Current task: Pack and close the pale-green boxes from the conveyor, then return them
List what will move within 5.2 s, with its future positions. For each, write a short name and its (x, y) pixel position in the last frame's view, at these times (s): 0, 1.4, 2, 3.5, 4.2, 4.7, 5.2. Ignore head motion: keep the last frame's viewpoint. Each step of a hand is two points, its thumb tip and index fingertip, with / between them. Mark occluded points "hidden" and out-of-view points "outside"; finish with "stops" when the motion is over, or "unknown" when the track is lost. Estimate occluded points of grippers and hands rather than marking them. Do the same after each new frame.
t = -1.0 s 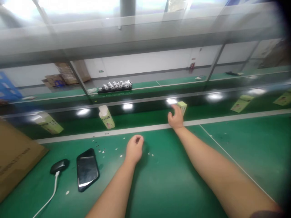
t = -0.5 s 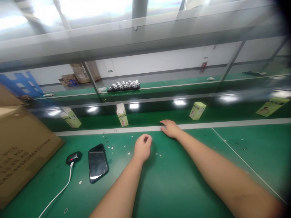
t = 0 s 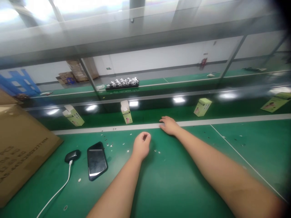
pale-green box: (127, 113) (140, 114) (144, 136) (143, 134) (173, 108) (186, 104) (186, 104)
left hand: (150, 135)/(150, 137) (136, 130)/(136, 128) (141, 132)/(142, 125) (140, 131)/(136, 126) (146, 133)/(146, 132) (146, 133)/(147, 134) (144, 132)/(146, 134)
right hand: (160, 125)/(160, 121) (142, 120)/(143, 114) (146, 130)/(143, 127) (146, 136)/(144, 129) (160, 112)/(161, 109) unknown

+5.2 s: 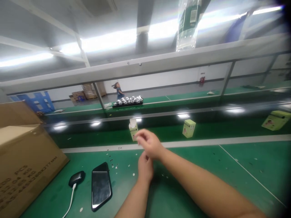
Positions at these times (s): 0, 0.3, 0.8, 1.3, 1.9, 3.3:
pale-green box: (134, 130) (137, 131) (150, 156) (153, 161) stops
left hand: (150, 152)/(153, 154) (147, 150)/(149, 152) (139, 151)/(147, 148) (150, 155)/(149, 154) (148, 152)/(150, 153) (148, 153)/(149, 154)
right hand: (138, 138)/(136, 138) (136, 133)/(139, 127) (157, 148)/(146, 152) (154, 151)/(154, 150) (152, 154)/(154, 153) (152, 159)/(153, 152)

